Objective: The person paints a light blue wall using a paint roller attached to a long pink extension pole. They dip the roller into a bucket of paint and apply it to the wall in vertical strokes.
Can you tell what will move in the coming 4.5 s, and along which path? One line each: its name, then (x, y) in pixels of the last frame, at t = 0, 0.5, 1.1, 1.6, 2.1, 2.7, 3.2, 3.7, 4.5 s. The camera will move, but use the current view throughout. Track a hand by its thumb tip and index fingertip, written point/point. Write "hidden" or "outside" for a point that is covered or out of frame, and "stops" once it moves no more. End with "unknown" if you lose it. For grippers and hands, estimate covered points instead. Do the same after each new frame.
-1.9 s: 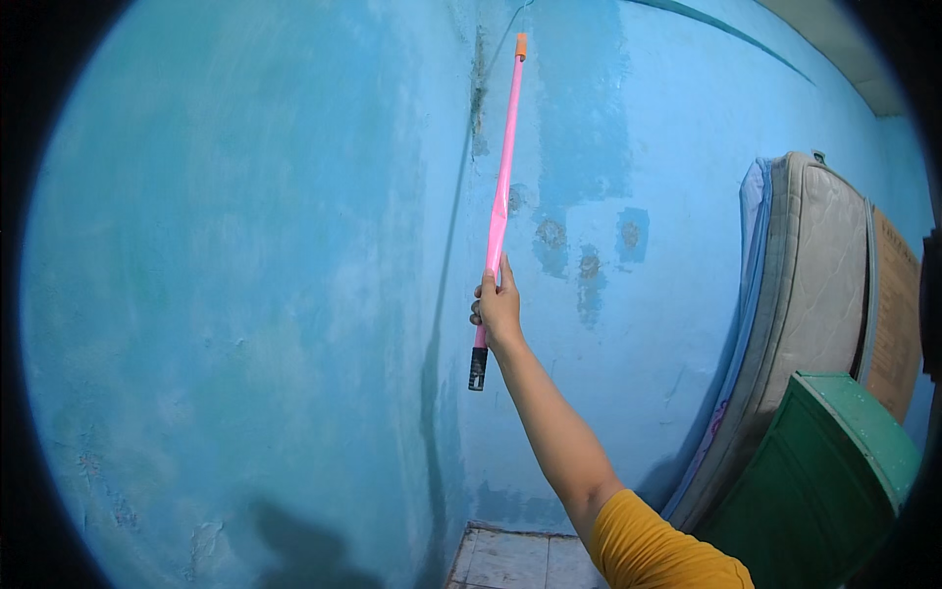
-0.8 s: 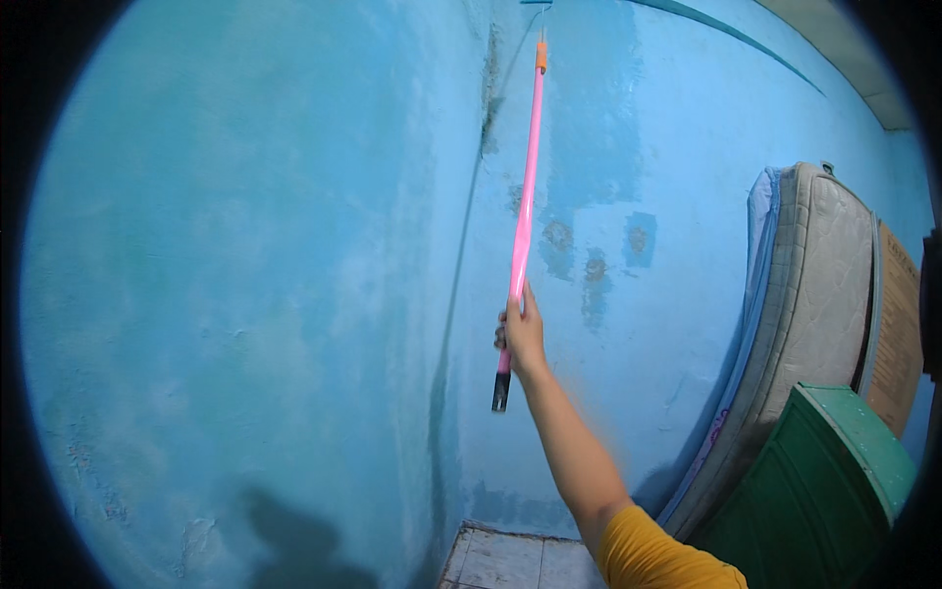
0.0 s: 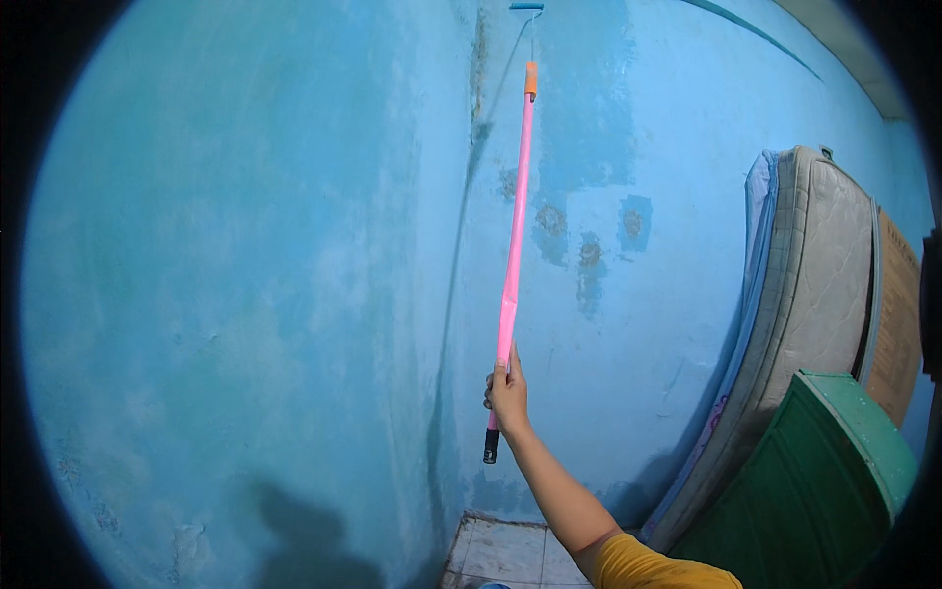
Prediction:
paint roller on pink extension pole: (518, 228) (512, 277) (524, 297) (519, 193) (518, 236) (510, 252) (502, 155) (493, 159) (485, 173)
right hand: (498, 367)/(510, 346) (490, 424)/(503, 403) (501, 443)/(516, 422) (507, 309)/(518, 288) (507, 367)/(519, 347) (500, 375)/(515, 354) (491, 252)/(504, 236) (476, 254)/(491, 239) (480, 272)/(496, 256)

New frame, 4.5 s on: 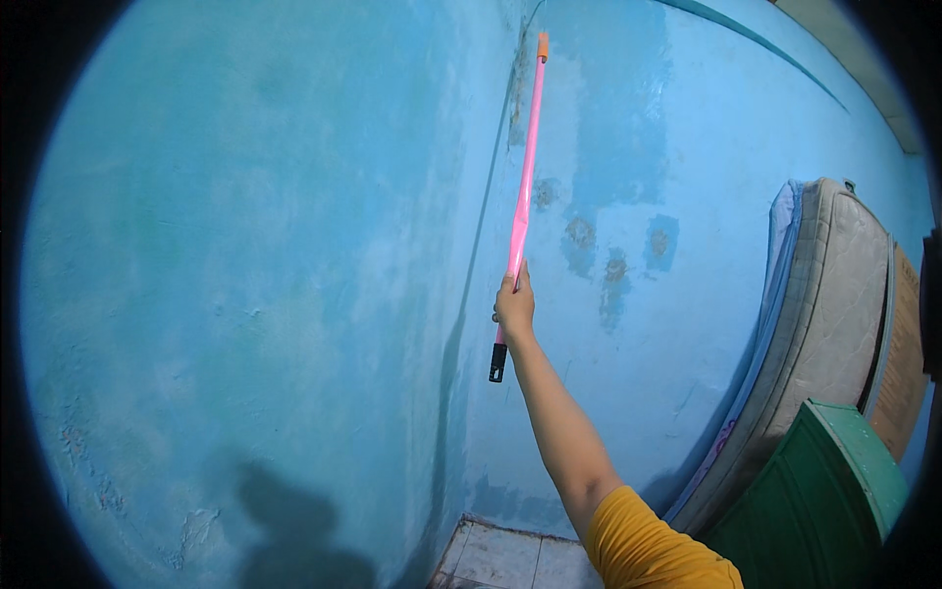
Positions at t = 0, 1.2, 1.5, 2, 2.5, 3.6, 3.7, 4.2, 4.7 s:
paint roller on pink extension pole: (527, 180) (518, 296) (518, 233) (515, 347) (517, 309) (527, 341) (525, 329) (528, 337) (539, 241)
left hand: outside outside outside outside outside (465, 554)/(467, 550) (464, 541)/(467, 539) (470, 540)/(470, 547) (482, 469)/(481, 483)
right hand: (514, 278)/(530, 263) (482, 441)/(495, 425) (490, 365)/(498, 351) (477, 489)/(467, 490) (480, 453)/(473, 455) (483, 486)/(470, 493) (483, 470)/(469, 477) (488, 474)/(473, 482) (507, 378)/(489, 389)

